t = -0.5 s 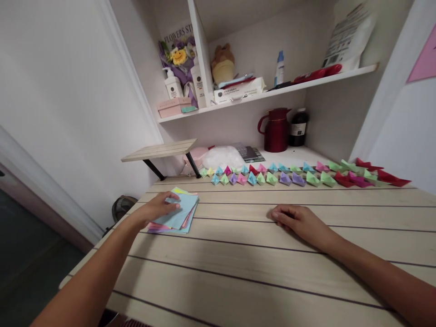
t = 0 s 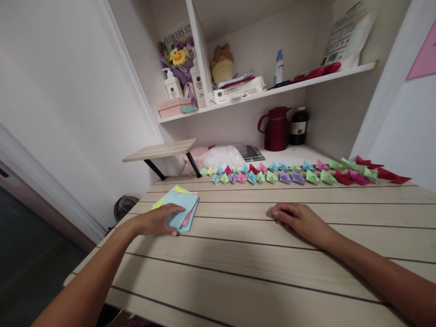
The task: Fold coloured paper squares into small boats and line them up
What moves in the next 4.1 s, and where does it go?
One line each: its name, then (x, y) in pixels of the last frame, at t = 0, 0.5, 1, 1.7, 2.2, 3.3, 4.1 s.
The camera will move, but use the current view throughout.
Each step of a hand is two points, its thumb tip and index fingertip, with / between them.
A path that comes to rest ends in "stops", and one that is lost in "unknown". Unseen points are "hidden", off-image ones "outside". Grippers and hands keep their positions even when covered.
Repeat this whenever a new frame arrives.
light blue paper square: (177, 208) (178, 206) (177, 204) (260, 203) (279, 221) (283, 213) (285, 203)
left hand: (177, 235)/(186, 212) (178, 228)/(184, 214) (179, 215)/(181, 212) (246, 180)/(245, 180) (263, 197)/(258, 195) (280, 209)/(270, 199) (277, 207)/(270, 211)
right hand: (272, 213)/(273, 221) (272, 214)/(274, 222) (272, 214)/(273, 222) (289, 207)/(280, 179) (293, 195)/(288, 196) (287, 205)/(291, 205) (305, 192)/(310, 190)

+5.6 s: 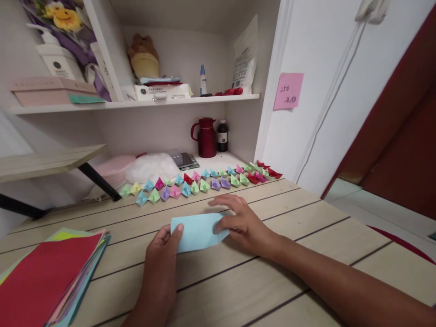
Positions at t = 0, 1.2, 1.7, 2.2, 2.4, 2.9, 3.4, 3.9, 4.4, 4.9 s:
light blue paper square: (199, 232) (213, 234) (216, 233) (215, 234) (216, 234) (215, 235) (206, 231) (208, 232) (207, 246) (224, 210)
left hand: (186, 225)/(183, 223) (203, 258)/(227, 243) (206, 259)/(228, 250) (205, 258)/(228, 251) (207, 256)/(228, 251) (200, 246)/(216, 236) (207, 237)/(203, 221) (205, 234)/(205, 238) (199, 229)/(204, 232) (185, 232)/(185, 222)
right hand: (224, 228)/(212, 229) (224, 226)/(227, 221) (226, 224)/(226, 214) (224, 218)/(233, 219) (226, 228)/(233, 221) (228, 221)/(227, 212) (223, 224)/(221, 223) (226, 211)/(222, 216) (216, 241)/(216, 230) (231, 213)/(229, 216)

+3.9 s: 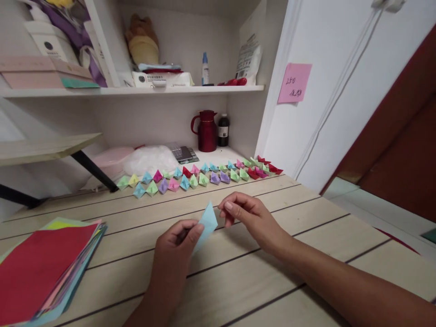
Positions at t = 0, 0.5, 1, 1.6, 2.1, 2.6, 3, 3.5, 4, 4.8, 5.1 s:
light blue paper square: (206, 224) (204, 239) (223, 204) (214, 228) (214, 228) (214, 227) (214, 227) (215, 227) (215, 228) (209, 213) (207, 214)
left hand: (203, 226)/(202, 231) (197, 221)/(202, 224) (182, 224)/(182, 214) (192, 249)/(213, 234) (194, 257)/(218, 238) (196, 253)/(218, 234) (197, 255)/(221, 237) (201, 253)/(222, 237) (208, 249)/(223, 240) (206, 227)/(203, 222) (202, 226)/(200, 229)
right hand: (226, 203)/(221, 209) (215, 234)/(215, 222) (230, 206)/(228, 209) (226, 230)/(216, 231) (226, 228)/(222, 223) (217, 226)/(218, 215) (225, 210)/(222, 197) (221, 222)/(219, 210) (221, 230)/(217, 216) (215, 219)/(226, 219) (212, 226)/(223, 222)

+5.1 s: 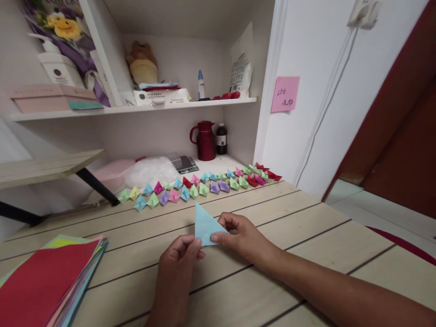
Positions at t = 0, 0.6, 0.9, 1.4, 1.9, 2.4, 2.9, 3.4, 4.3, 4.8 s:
light blue paper square: (207, 226) (217, 231) (215, 231) (214, 233) (216, 244) (216, 238) (219, 242) (223, 255) (218, 268) (214, 274)
left hand: (203, 239)/(201, 242) (199, 234)/(202, 243) (207, 239)/(206, 239) (204, 238)/(202, 249) (209, 235)/(208, 253) (209, 231)/(208, 254) (205, 238)/(206, 250) (209, 246)/(210, 245) (198, 256)/(211, 256) (198, 259)/(208, 259)
right hand: (212, 239)/(224, 235) (213, 234)/(213, 234) (211, 238)/(212, 237) (222, 216)/(221, 234) (229, 211)/(215, 213) (226, 240)/(215, 199) (222, 241)/(216, 198) (222, 255)/(221, 240) (231, 258)/(217, 262) (225, 265)/(213, 266)

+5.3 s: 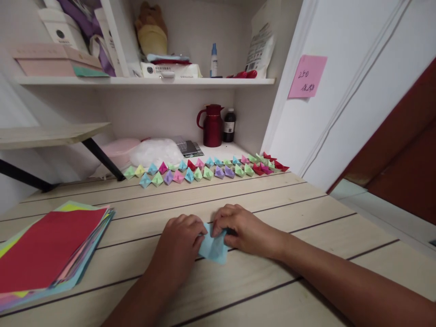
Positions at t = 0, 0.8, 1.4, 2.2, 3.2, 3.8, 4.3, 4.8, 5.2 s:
light blue paper square: (214, 244) (215, 245) (214, 245) (213, 243) (212, 250) (211, 261) (208, 246) (203, 223) (207, 222)
left hand: (200, 235)/(208, 237) (200, 237)/(199, 245) (194, 242)/(203, 235) (171, 295)/(203, 270) (210, 245)/(209, 231) (204, 247)/(199, 246) (207, 238)/(205, 234) (205, 222)/(202, 224) (200, 227)/(197, 234)
right hand: (224, 240)/(214, 239) (217, 237)/(221, 232) (213, 238)/(217, 226) (220, 232)/(219, 220) (215, 234)/(213, 225) (212, 221)/(213, 226) (210, 233)/(210, 230) (204, 237)/(209, 223) (214, 227)/(210, 223)

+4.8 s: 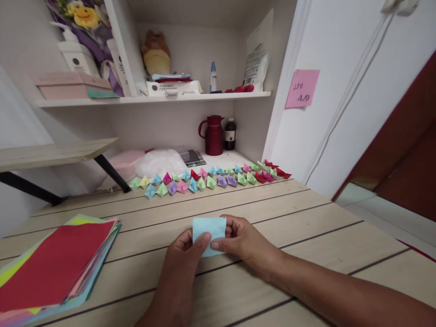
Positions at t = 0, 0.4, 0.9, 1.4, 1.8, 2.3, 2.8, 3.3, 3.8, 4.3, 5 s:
light blue paper square: (209, 235) (213, 234) (216, 246) (215, 247) (215, 244) (213, 247) (211, 242) (210, 239) (212, 241) (209, 248) (204, 247)
left hand: (211, 234)/(208, 236) (206, 240)/(204, 246) (205, 243)/(211, 248) (203, 262)/(215, 258) (206, 274)/(213, 253) (201, 249)/(200, 259) (201, 250)/(198, 255) (200, 248)/(216, 238) (202, 253)/(216, 245) (200, 251)/(208, 242) (204, 258)/(208, 238)
right hand: (211, 250)/(215, 235) (220, 239)/(216, 235) (223, 239)/(219, 246) (224, 246)/(225, 247) (222, 250)/(225, 248) (221, 246)/(222, 244) (221, 241)/(217, 230) (217, 233)/(220, 227) (220, 234)/(224, 233) (217, 259)/(208, 242) (211, 249)/(207, 245)

